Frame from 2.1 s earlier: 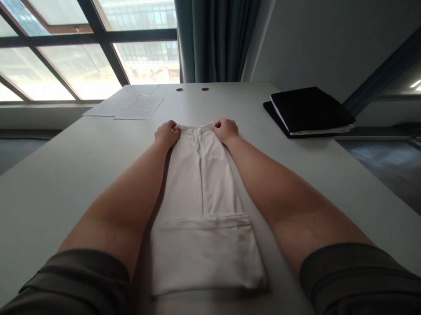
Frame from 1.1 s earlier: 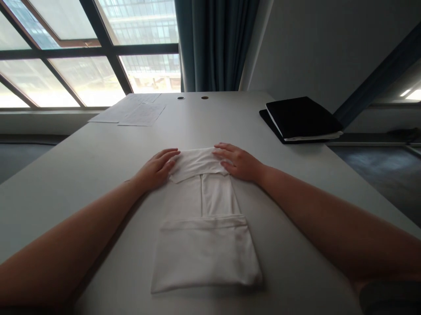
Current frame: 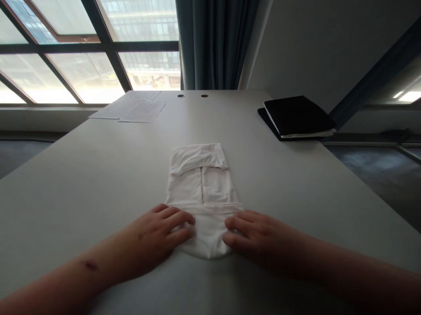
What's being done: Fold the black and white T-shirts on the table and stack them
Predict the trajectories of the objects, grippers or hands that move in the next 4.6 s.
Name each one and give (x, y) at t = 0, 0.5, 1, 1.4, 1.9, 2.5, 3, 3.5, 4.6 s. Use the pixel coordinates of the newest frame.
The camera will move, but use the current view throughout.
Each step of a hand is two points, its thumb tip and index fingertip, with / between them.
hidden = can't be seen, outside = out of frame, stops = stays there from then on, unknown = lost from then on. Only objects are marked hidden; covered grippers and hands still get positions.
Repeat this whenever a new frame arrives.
plain white T-shirt: (203, 201) (201, 204) (205, 212) (205, 214) (205, 215) (206, 218) (205, 216) (200, 207) (204, 197)
left hand: (174, 244)/(192, 242) (176, 241)/(191, 218) (178, 184)/(185, 170) (179, 165)/(183, 163) (176, 183)/(175, 182) (195, 177)/(193, 159) (184, 187)/(185, 170) (162, 235)/(187, 230) (167, 172)/(167, 181)
right hand: (233, 244)/(226, 244) (245, 222)/(228, 228) (223, 178)/(215, 170) (213, 156)/(211, 156) (214, 179)/(217, 180) (209, 168)/(208, 152) (218, 178)/(209, 163) (237, 236)/(219, 230) (226, 168)/(227, 165)

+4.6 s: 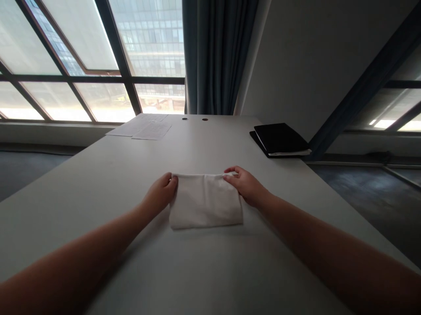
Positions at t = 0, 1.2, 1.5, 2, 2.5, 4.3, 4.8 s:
plain white T-shirt: (206, 201) (206, 202) (213, 208) (211, 210) (206, 213) hidden (287, 132)
left hand: (176, 179)/(175, 187) (183, 190)/(189, 176) (218, 188)/(218, 173) (212, 194)/(215, 181) (208, 185)/(199, 192) (204, 186)/(200, 190) (203, 186)/(200, 189)
right hand: (223, 177)/(224, 175) (220, 185)/(219, 178) (223, 183)/(223, 181) (224, 188)/(224, 187) (220, 183)/(220, 173) unknown

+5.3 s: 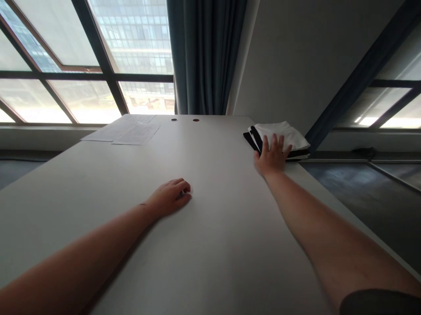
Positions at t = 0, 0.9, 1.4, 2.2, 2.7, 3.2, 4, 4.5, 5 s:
left hand: (190, 196)/(189, 195) (192, 157)/(185, 151) (185, 156)/(177, 151) (185, 157)/(178, 153) stops
right hand: (256, 152)/(266, 137) (217, 158)/(224, 153) (216, 159)/(219, 153) (214, 160)/(221, 153) (215, 160)/(223, 154) unknown

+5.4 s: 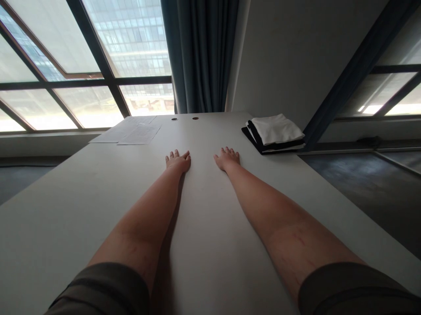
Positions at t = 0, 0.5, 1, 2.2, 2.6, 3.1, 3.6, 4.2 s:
plain white T-shirt: (276, 129) (276, 129) (276, 129) (276, 129) (276, 129) (269, 130) (224, 148) (199, 146)
black Nike T-shirt: (260, 141) (260, 141) (260, 141) (260, 141) (260, 141) (267, 145) (226, 169) (221, 155)
second white T-shirt: (284, 149) (284, 149) (284, 149) (284, 149) (284, 149) (282, 151) (247, 168) (248, 167)
plain black folded T-shirt: (249, 136) (249, 136) (249, 136) (249, 136) (250, 138) (246, 139) (240, 180) (241, 180)
left hand: (190, 156)/(188, 152) (191, 157)/(188, 152) (191, 158)/(189, 153) (190, 162)/(188, 156) (190, 162)/(189, 156) (190, 162)/(188, 156) (212, 155)/(214, 143) (152, 143)/(155, 142)
right hand: (215, 155)/(223, 148) (215, 154)/(223, 148) (215, 155)/(222, 149) (255, 152)/(258, 154) (259, 153)/(273, 155) (252, 155)/(253, 156) (203, 181)/(205, 185) (199, 190)/(197, 191)

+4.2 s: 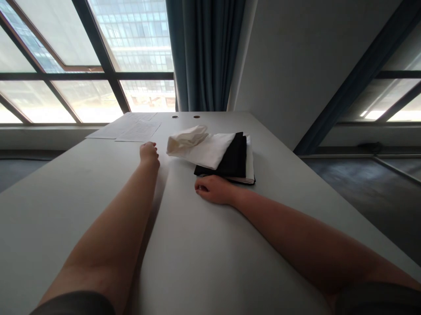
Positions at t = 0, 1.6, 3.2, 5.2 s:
plain white T-shirt: (200, 146) (114, 159) (127, 155) (127, 155)
black Nike T-shirt: (230, 159) (230, 159) (235, 210) (95, 159)
black T-shirt with yellow and white print: hidden hidden (219, 140) (224, 157)
left hand: (151, 141)/(154, 140) (122, 158)/(106, 160) (193, 164)/(194, 162) (129, 150)/(119, 155)

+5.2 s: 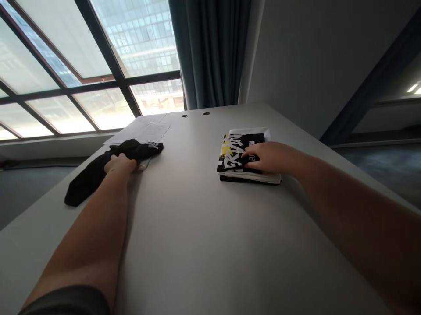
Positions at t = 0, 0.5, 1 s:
black Nike T-shirt: (112, 164) (122, 163) (122, 163)
black T-shirt with yellow and white print: (241, 154) (246, 156) (244, 204)
left hand: (143, 153)/(134, 159) (236, 174)/(231, 156) unknown
right hand: (246, 165)/(242, 159) (240, 135)/(239, 147) (268, 124)/(267, 134)

